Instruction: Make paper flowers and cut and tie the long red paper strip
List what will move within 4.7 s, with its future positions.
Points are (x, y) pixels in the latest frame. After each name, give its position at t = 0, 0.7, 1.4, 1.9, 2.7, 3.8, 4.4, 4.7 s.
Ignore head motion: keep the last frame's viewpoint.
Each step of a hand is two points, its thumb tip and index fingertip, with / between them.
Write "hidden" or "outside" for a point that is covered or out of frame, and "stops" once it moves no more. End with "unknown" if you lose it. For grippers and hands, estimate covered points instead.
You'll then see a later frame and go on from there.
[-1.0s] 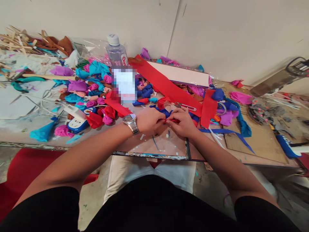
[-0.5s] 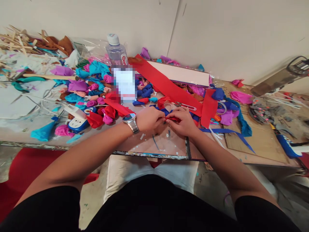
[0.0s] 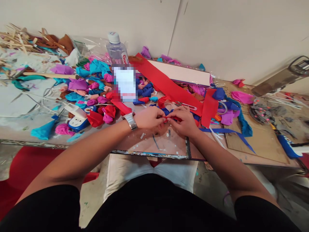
narrow red crepe paper strip: (125, 109) (154, 123) (126, 109) (126, 110) (126, 109) (126, 109) (127, 109) (153, 124)
left hand: (166, 120)/(164, 125) (167, 118)/(166, 125) (167, 118)/(165, 124) (167, 118)/(165, 122) (169, 117)/(165, 119) (167, 119)/(163, 123) (166, 119)/(166, 124) (167, 119)/(166, 124)

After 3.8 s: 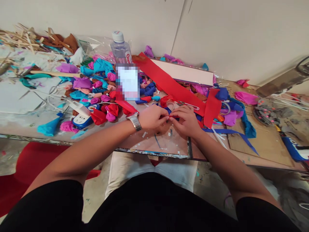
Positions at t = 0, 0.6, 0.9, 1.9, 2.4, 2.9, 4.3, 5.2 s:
narrow red crepe paper strip: (129, 108) (130, 107) (155, 123) (131, 108) stops

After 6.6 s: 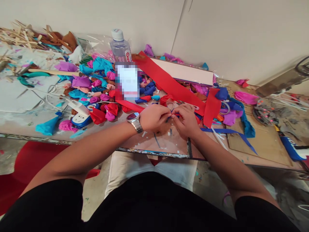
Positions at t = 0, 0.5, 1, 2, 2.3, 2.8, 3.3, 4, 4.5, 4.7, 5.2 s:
narrow red crepe paper strip: (132, 106) (133, 107) (133, 107) (133, 107) (133, 106) (157, 122) (135, 107) (135, 107) (135, 107) (136, 109) (169, 113)
left hand: (170, 115)/(167, 118) (170, 114)/(166, 118) (170, 116)/(166, 120) (168, 117)/(166, 122) (167, 119)/(167, 124) (168, 120)/(168, 126) (169, 118)/(168, 123) (170, 115)/(166, 118) (170, 115)/(165, 117) (167, 117)/(165, 118) (164, 115)/(164, 116)

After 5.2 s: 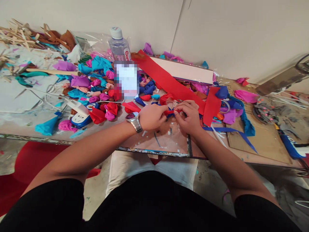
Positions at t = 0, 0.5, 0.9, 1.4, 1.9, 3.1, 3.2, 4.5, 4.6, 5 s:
narrow red crepe paper strip: (169, 112) (172, 107) (175, 101) (171, 107) (166, 116) (134, 134) (134, 134) (139, 132) (138, 132) (136, 132)
left hand: (164, 114)/(164, 115) (167, 109)/(165, 106) (163, 110)/(162, 106) (167, 114)/(166, 110) (160, 117)/(165, 122) (161, 119)/(165, 123) (161, 120)/(164, 124) (172, 120)/(168, 123) (173, 119)/(168, 122) (169, 120)/(166, 123)
right hand: (174, 111)/(174, 113) (179, 107)/(179, 108) (193, 99)/(190, 100) (184, 104)/(183, 107) (171, 116)/(171, 117) (170, 117)/(171, 118) (169, 118)/(170, 118) (171, 116)/(170, 116) stops

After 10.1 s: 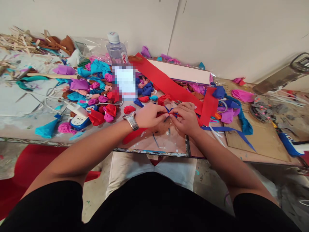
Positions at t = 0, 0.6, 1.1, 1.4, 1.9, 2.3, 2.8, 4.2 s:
narrow red crepe paper strip: (136, 133) (139, 131) (142, 135) (143, 134) (141, 133) (138, 131) (171, 112) (148, 137)
left hand: (168, 116)/(165, 118) (167, 117)/(166, 121) (170, 119)/(167, 122) (173, 115)/(169, 121) (171, 116)/(167, 120) (169, 116)/(166, 121) (169, 116)/(167, 117) (167, 121)/(167, 125)

